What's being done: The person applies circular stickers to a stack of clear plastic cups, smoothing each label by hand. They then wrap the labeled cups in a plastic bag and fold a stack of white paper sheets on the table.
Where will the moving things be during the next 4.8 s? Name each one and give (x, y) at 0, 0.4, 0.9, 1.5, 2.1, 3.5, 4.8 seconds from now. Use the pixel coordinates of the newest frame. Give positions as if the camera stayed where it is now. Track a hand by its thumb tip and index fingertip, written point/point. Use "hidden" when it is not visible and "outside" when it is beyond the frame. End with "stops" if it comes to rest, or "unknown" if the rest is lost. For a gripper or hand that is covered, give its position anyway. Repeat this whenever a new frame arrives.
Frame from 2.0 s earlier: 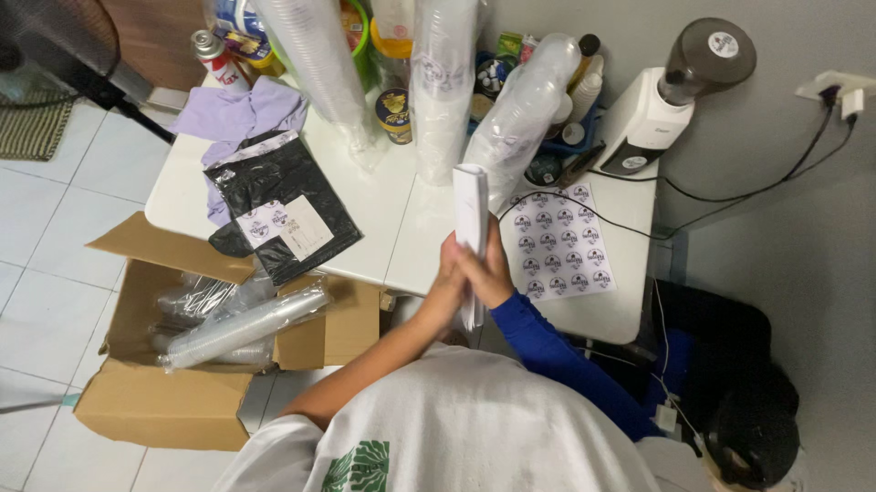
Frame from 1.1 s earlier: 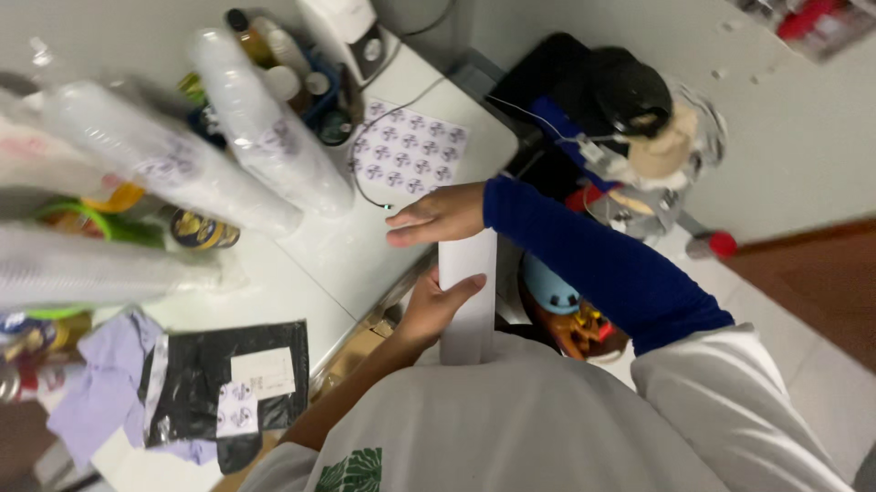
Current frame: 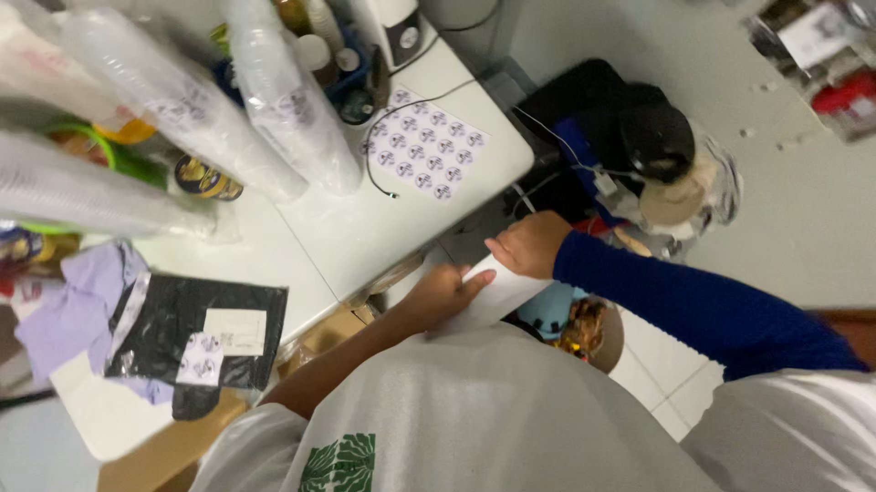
folded stack of white paper sheets: (493, 290) (494, 250) (423, 278) (320, 265) (314, 256) (299, 221) (257, 237)
sheet of round logo stickers: (426, 144) (426, 144) (426, 144) (426, 144) (426, 144) (465, 166) (304, 272)
black plastic mailer bag with labels: (199, 332) (199, 332) (199, 332) (199, 332) (199, 332) (199, 332) (213, 353)
left hand: (489, 278)/(461, 300) (494, 269)/(456, 278) (418, 282)/(402, 296) (306, 253)/(312, 257) (332, 271)/(326, 268) (313, 230)/(292, 236) (163, 413)/(148, 401)
right hand: (492, 245)/(518, 256) (481, 219)/(499, 218) (452, 273)/(443, 259) (341, 229)/(340, 234) (284, 216)/(323, 233) (497, 139)/(493, 133) (338, 242)/(337, 226)

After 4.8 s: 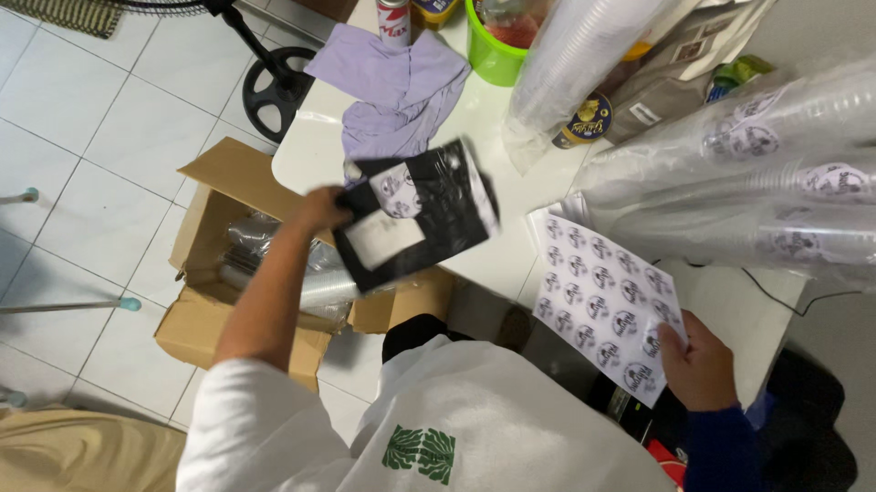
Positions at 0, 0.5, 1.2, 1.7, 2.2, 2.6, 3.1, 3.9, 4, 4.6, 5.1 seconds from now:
sheet of round logo stickers: (606, 305) (561, 284) (555, 260) (556, 260) (518, 278) (500, 283) (516, 283) (518, 272) (518, 271) (507, 259) (510, 258)
black plastic mailer bag with labels: (413, 215) (396, 204) (407, 204) (414, 197) (406, 203) (407, 197) (404, 207) (409, 204) (411, 204) (416, 201) (412, 191)
left hand: (352, 216)/(350, 193) (397, 163)/(383, 143) (467, 250)/(457, 253) (453, 233)/(449, 237) (459, 225)/(459, 224) (467, 224)/(461, 214) (459, 235)/(487, 212) (469, 230)/(481, 206) (469, 228)/(483, 202) (462, 217)/(481, 191) (456, 200)/(459, 184)
right hand: (664, 327)/(668, 310) (587, 327)/(596, 305) (568, 314)/(576, 299) (564, 317)/(575, 298) (539, 313)/(538, 305) (536, 323)/(533, 306) (543, 306)/(548, 294) (467, 262)/(480, 223) (469, 262)/(479, 226) (464, 255)/(467, 227) (465, 246)/(468, 213)

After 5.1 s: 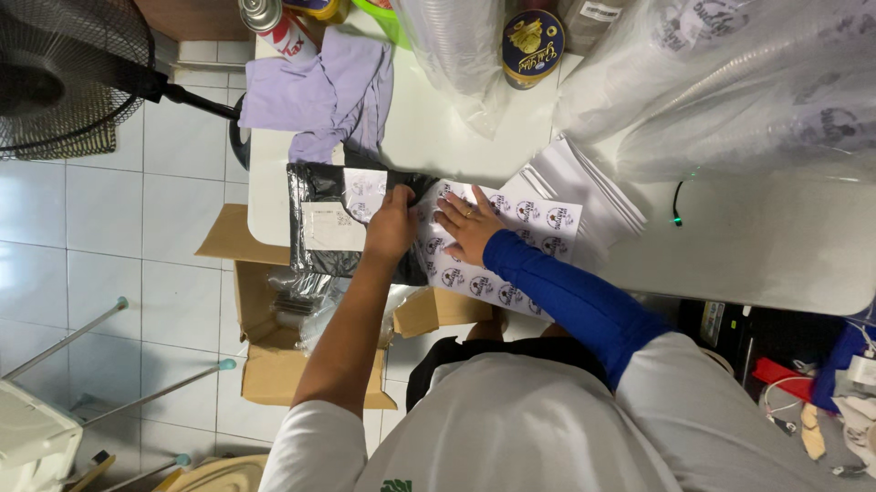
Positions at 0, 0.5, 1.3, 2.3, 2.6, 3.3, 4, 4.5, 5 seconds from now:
sheet of round logo stickers: (500, 246) (497, 240) (488, 239) (463, 229) (461, 234) (454, 223) (452, 201) hidden hidden
black plastic mailer bag with labels: (361, 223) (358, 218) (351, 224) (364, 230) (363, 234) (366, 236) (372, 236) (365, 244) (534, 298)
left hand: (413, 210)/(408, 193) (418, 210)/(422, 197) (419, 216)/(408, 203) (419, 225)/(417, 211) (419, 223)/(416, 210) (420, 232)/(421, 216) (439, 234)/(422, 201) (363, 277)/(376, 267) (487, 347)/(499, 352)
right hand: (447, 251)/(438, 214) (439, 262)/(436, 221) (438, 262)/(433, 225) (427, 255)/(419, 230) (447, 256)/(434, 237) (441, 261)/(435, 242) (449, 256)/(447, 249) (409, 264)/(424, 257) (627, 300)/(602, 289)

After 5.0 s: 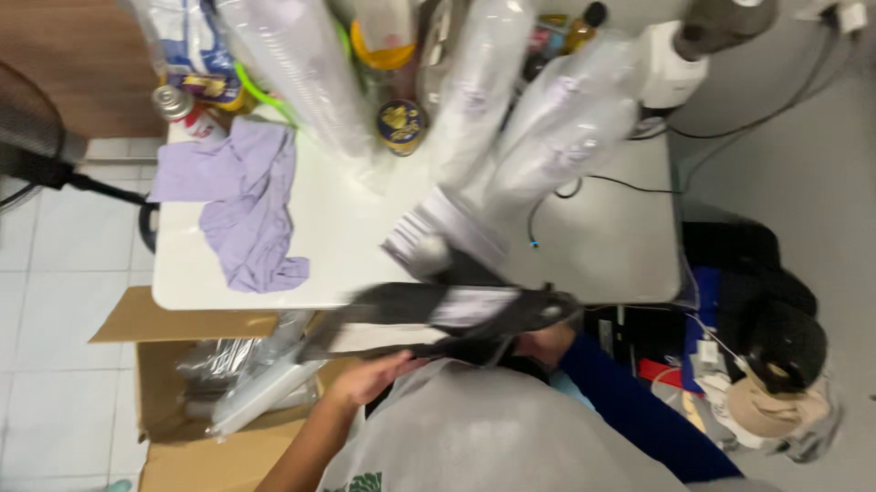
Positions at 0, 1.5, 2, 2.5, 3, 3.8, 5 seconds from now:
folded stack of white paper sheets: (441, 236) (441, 236) (441, 236) (441, 236) (441, 236) (441, 236) (424, 256)
black plastic mailer bag with labels: (438, 321) (625, 255) stops
left hand: (397, 363)/(408, 368) (441, 317)/(438, 306) (448, 315)/(444, 304) (449, 317)/(444, 305) (450, 317)/(445, 307) (374, 314)/(366, 284) (424, 268)/(392, 272)
right hand: (509, 313)/(492, 308) (642, 134)/(630, 128) (599, 122)/(606, 55) (605, 115)/(613, 56) (604, 115)/(611, 59) (611, 131)/(627, 70) (455, 277)/(445, 259)

